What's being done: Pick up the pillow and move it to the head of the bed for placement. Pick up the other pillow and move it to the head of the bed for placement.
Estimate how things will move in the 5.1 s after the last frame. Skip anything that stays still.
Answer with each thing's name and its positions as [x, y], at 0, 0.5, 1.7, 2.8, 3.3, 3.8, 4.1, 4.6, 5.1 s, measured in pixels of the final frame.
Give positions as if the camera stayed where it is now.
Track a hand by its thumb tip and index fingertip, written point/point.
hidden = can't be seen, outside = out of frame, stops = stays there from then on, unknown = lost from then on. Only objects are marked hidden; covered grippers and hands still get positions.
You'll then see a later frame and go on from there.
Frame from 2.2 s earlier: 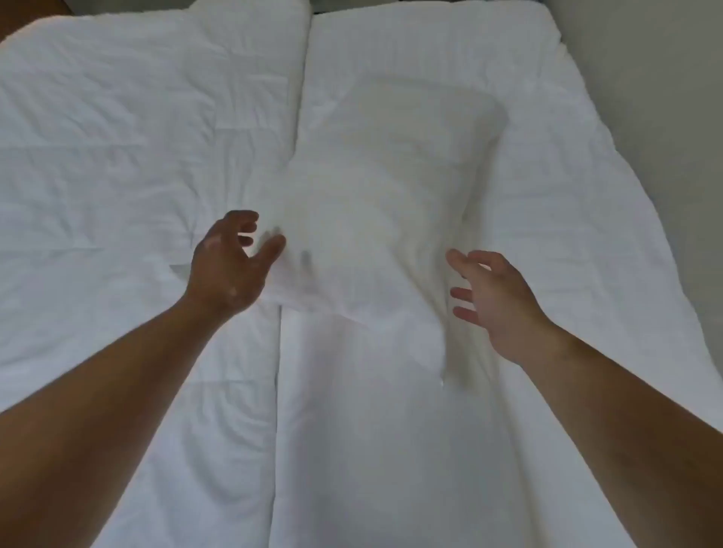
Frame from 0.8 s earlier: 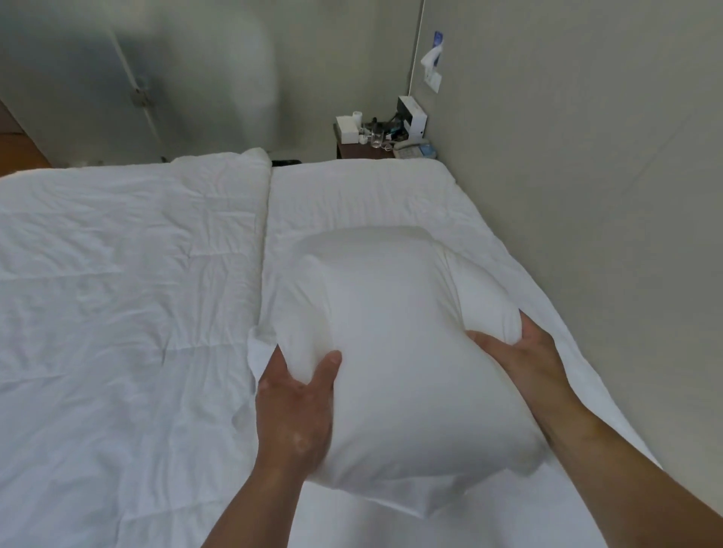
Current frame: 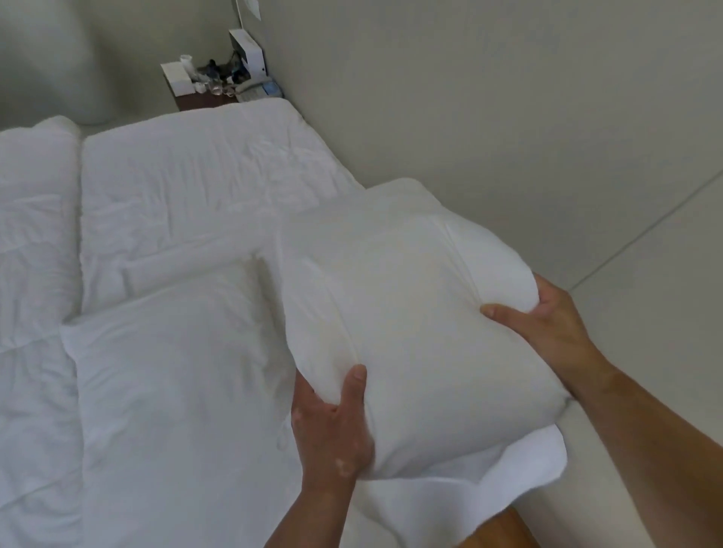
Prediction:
white pillow: [418, 333] [446, 376] [438, 382] [497, 300] [492, 295] [492, 304] [492, 306] [515, 313] [515, 313]
left hand: [358, 367]/[318, 345] [453, 466]/[414, 470] [418, 317]/[444, 298] [444, 236]/[476, 220] [442, 217]/[455, 203] [454, 234]/[476, 218] [451, 235]/[471, 218] [432, 215]/[443, 186] [345, 434]/[336, 384]
right hand: [481, 312]/[493, 275] [525, 415]/[521, 372] [509, 437]/[528, 386] [566, 367]/[606, 347] [587, 366]/[606, 352] [576, 373]/[605, 358] [573, 370]/[602, 356] [608, 374]/[641, 341] [517, 470]/[519, 424]

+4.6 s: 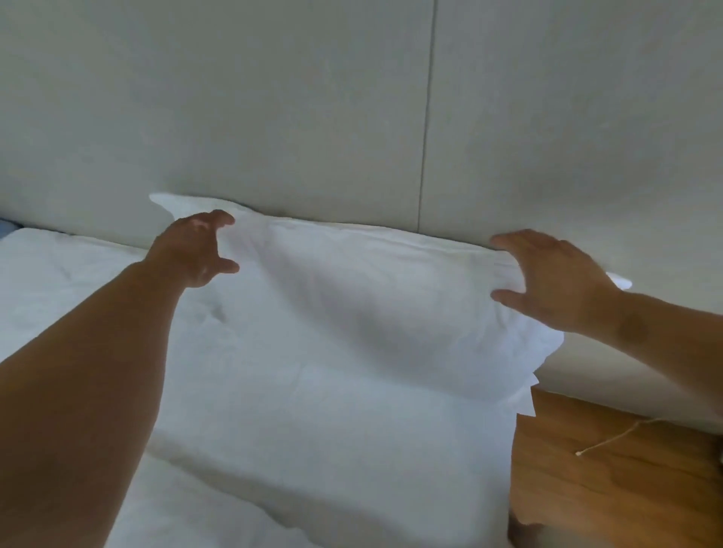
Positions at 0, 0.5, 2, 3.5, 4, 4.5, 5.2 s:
white pillow: [181, 514] [181, 514] outside outside hidden hidden hidden
left hand: [238, 270]/[224, 230] outside outside unknown
right hand: [491, 294]/[490, 241] [495, 457]/[465, 403] outside unknown

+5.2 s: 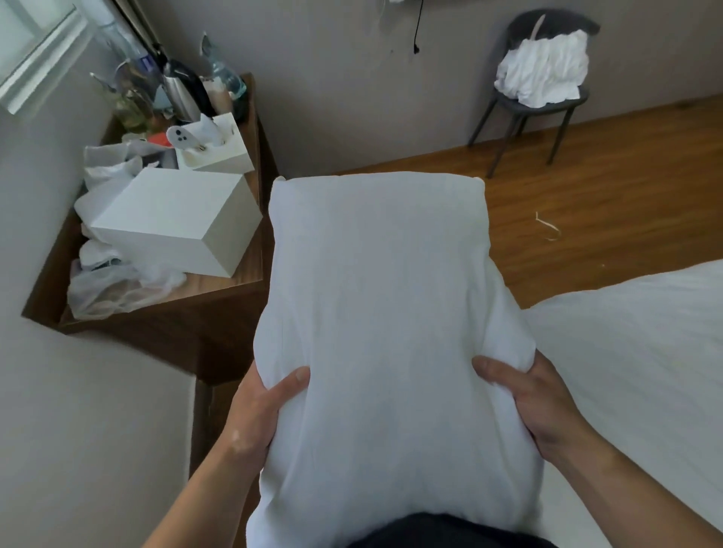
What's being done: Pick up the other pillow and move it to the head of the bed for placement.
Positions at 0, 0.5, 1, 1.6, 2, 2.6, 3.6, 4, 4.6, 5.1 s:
white pillow: [390, 356] [370, 201] [434, 108] [532, 47] [608, 33] outside outside outside outside outside
left hand: [313, 380]/[299, 342] [313, 183]/[313, 187] [395, 83]/[388, 99] [502, 22]/[500, 38] [590, 8]/outside outside outside outside outside outside
right hand: [475, 364]/[479, 338] [429, 214]/[444, 203] [486, 122]/[498, 110] [567, 56]/[584, 61] [636, 52]/[656, 58] outside outside outside outside outside

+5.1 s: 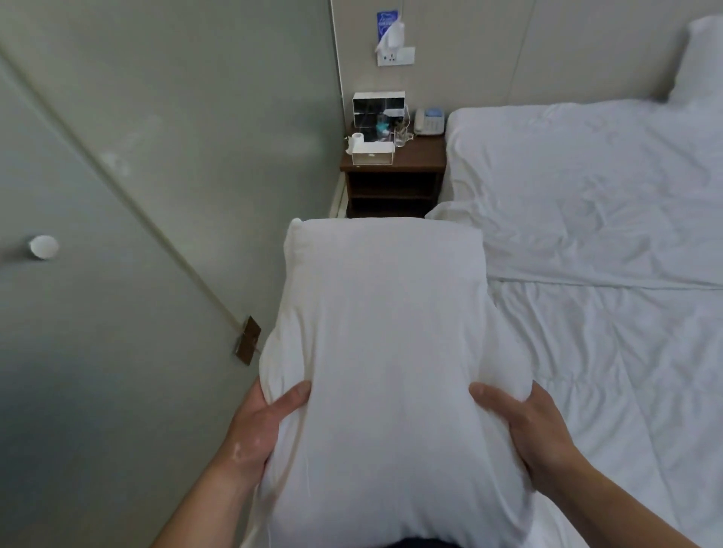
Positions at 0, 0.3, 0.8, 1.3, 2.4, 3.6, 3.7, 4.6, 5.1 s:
white pillow: [392, 384] [370, 280] [378, 179] [408, 116] [458, 67] [546, 54] [546, 62] [532, 102] [532, 97]
left hand: [317, 400]/[305, 367] [308, 266]/[309, 261] [334, 163]/[335, 173] [373, 98]/[367, 115] [434, 48]/[435, 60] [540, 31]/[543, 47] [542, 40]/[544, 56] [524, 79]/[516, 97] [511, 88]/[509, 100]
right hand: [471, 392]/[477, 371] [433, 294]/[444, 282] [422, 192]/[433, 183] [444, 125]/[451, 123] [481, 79]/[492, 81] [555, 67]/[564, 68] [553, 74]/[563, 76] [552, 88]/[571, 88] [553, 91]/[555, 89]

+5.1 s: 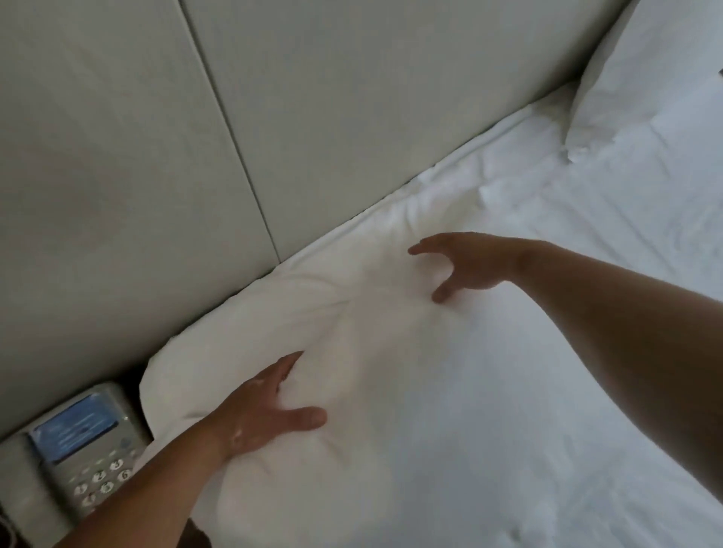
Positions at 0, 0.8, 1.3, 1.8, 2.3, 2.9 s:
white pillow: [412, 407] [422, 447] [327, 302] [307, 268] [303, 259] [308, 267]
left hand: [328, 419]/[312, 352] [284, 464]/[276, 440] [197, 304]/[162, 277] [200, 287]/[153, 246] [164, 274]/[106, 265] [188, 293]/[137, 231]
right hand: [433, 301]/[410, 247] [476, 311]/[474, 286] [479, 185]/[483, 143] [434, 161]/[438, 111] [450, 143]/[449, 96] [466, 149]/[476, 54]

